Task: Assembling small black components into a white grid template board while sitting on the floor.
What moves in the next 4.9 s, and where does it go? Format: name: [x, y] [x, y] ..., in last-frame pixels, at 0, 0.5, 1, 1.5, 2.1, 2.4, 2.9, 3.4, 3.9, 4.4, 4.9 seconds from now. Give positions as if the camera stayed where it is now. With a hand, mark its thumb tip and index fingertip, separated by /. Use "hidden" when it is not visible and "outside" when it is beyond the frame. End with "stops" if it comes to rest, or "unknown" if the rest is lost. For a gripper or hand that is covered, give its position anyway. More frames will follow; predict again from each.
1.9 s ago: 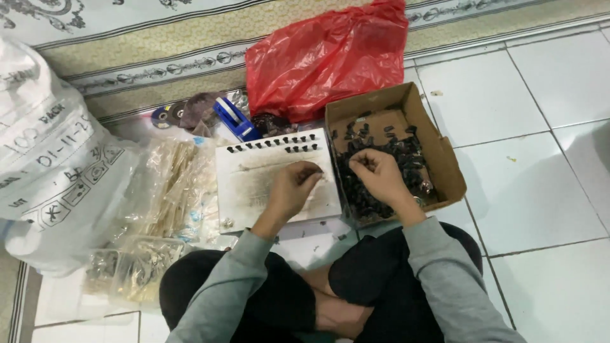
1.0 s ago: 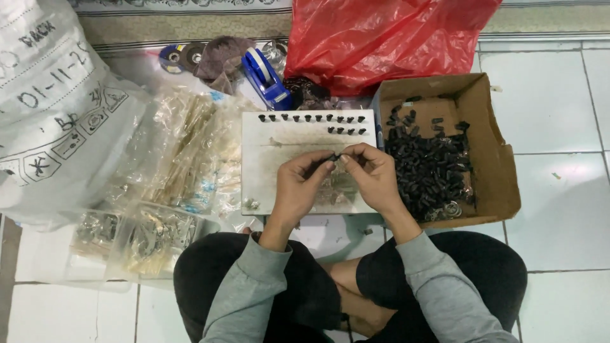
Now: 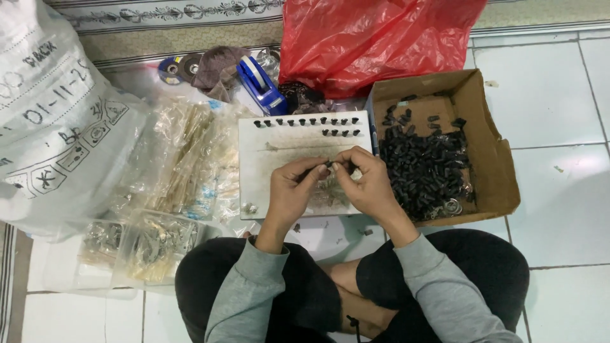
small black plastic component: [329, 164] [332, 166] [327, 158] [324, 147] [313, 132] stops
left hand: [323, 166]/[327, 159] [327, 169]/[330, 162] [320, 160]/[324, 150] [313, 167]/[307, 143] [315, 164]/[303, 137] [314, 162]/[303, 136] [311, 160]/[302, 140] [399, 184]/[406, 175] [420, 154]/[422, 154] [422, 157]/[426, 147] [418, 161]/[416, 159]
right hand: [337, 164]/[334, 166] [337, 168]/[333, 169] [341, 160]/[336, 153] [332, 146]/[327, 145] [319, 135]/[319, 132] [321, 135]/[318, 130] [352, 130]/[353, 122] [432, 186]/[432, 178] [440, 163]/[436, 155] [434, 161]/[431, 157] [419, 163]/[424, 168]

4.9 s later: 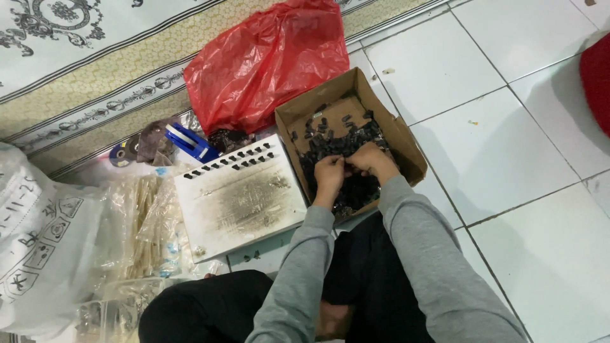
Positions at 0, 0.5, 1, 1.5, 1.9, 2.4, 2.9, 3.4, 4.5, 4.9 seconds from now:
small black plastic component: hidden hidden [283, 177] [228, 196] [231, 189] [229, 190] [230, 192] [237, 193] [236, 191] [231, 175]
left hand: [343, 158]/[343, 157] [344, 174]/[347, 175] [279, 179]/[283, 176] [214, 202]/[219, 195] [220, 196]/[221, 189] [218, 195]/[219, 188] [217, 195]/[218, 188] [223, 195]/[224, 189] [226, 194]/[227, 187] [219, 198]/[211, 181]
right hand: [343, 160]/[355, 162] [358, 161]/[360, 167] [321, 171]/[322, 170] [226, 198]/[226, 197] [229, 185]/[227, 189] [228, 187]/[226, 190] [229, 190]/[227, 193] [238, 190]/[236, 194] [233, 193]/[233, 189] [230, 177]/[226, 174]

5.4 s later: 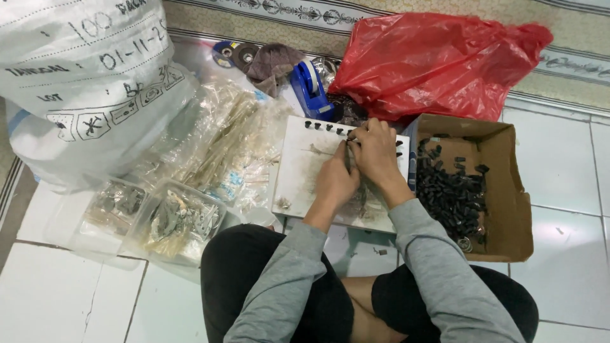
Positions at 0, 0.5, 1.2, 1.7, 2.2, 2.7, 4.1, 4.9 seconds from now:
left hand: [354, 169]/[343, 143] [353, 167]/[341, 142] [434, 217]/[438, 210] [441, 217]/[440, 216] [439, 222]/[437, 221] [442, 209]/[440, 207] [429, 212]/[428, 213] [421, 217]/[421, 214]
right hand: [353, 144]/[354, 140] [354, 145]/[355, 137] [443, 215]/[442, 211] [465, 219]/[458, 221] [469, 220]/[461, 225] [452, 213]/[448, 221] [450, 215]/[444, 220] [440, 212]/[435, 223]

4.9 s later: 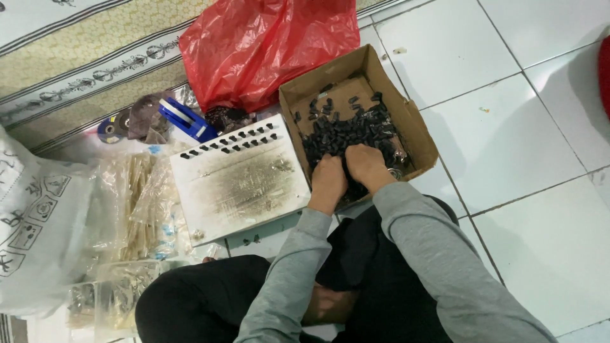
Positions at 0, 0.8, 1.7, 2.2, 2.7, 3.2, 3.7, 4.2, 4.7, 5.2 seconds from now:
left hand: [336, 174]/[337, 170] [313, 118]/[314, 118] [311, 119]/[314, 114] [313, 120]/[319, 117] [315, 113]/[316, 111] [321, 139]/[322, 134] [327, 145]/[329, 131] [334, 168]/[333, 169] [333, 164]/[335, 150] [291, 163]/[293, 155]
right hand: [355, 158]/[356, 170] [335, 112]/[330, 108] [337, 105]/[336, 114] [340, 111]/[337, 122] [343, 111]/[344, 113] [348, 109]/[345, 107] [336, 101]/[336, 100] [310, 121]/[307, 120] [312, 109]/[315, 110] [313, 136]/[308, 139]

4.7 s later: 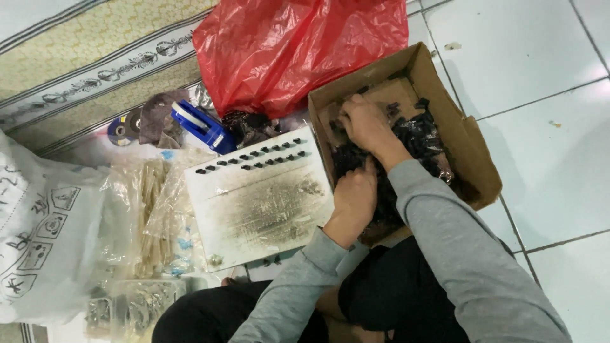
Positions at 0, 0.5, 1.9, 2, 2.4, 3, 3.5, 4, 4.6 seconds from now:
small black plastic component: hidden [321, 194] [282, 212] [282, 212] [283, 214] [283, 212] [282, 212] [279, 215] [279, 217]
left hand: [363, 184]/[365, 167] [320, 195]/[321, 185] [284, 208]/[286, 199] [285, 208]/[285, 199] [288, 208]/[289, 200] [285, 207]/[286, 198] [286, 210]/[286, 201] [284, 209]/[283, 202] [280, 214]/[278, 200]
right hand: [341, 117]/[344, 116] [346, 164]/[340, 166] [293, 204]/[293, 210] [292, 205]/[293, 211] [293, 205]/[291, 209] [294, 205]/[289, 208] [290, 205]/[288, 210] [286, 213]/[282, 208] [292, 208]/[286, 209]

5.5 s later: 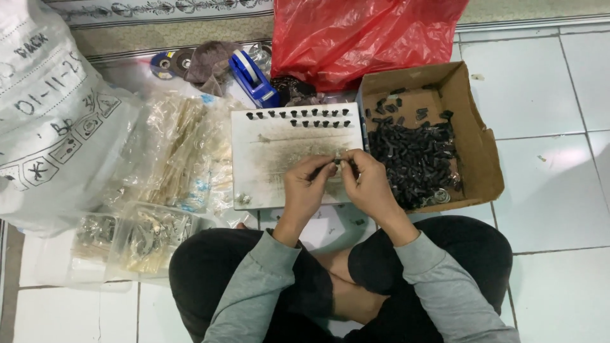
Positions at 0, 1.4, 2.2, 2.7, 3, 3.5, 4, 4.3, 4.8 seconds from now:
small black plastic component: [337, 161] [329, 155] [286, 126] stops
left hand: [332, 162]/[333, 154] [326, 160]/[328, 151] [284, 151]/[274, 131] [286, 151]/[274, 130] [290, 142]/[285, 140] [388, 185]/[389, 183] [424, 165]/[429, 158] [431, 160]/[433, 156] [432, 160]/[433, 156]
right hand: [344, 163]/[339, 161] [335, 157]/[335, 153] [288, 128]/[289, 122] [288, 132]/[288, 120] [316, 121]/[320, 111] [435, 171]/[437, 161] [437, 170]/[433, 165] [450, 164]/[442, 154] [441, 162]/[437, 163]

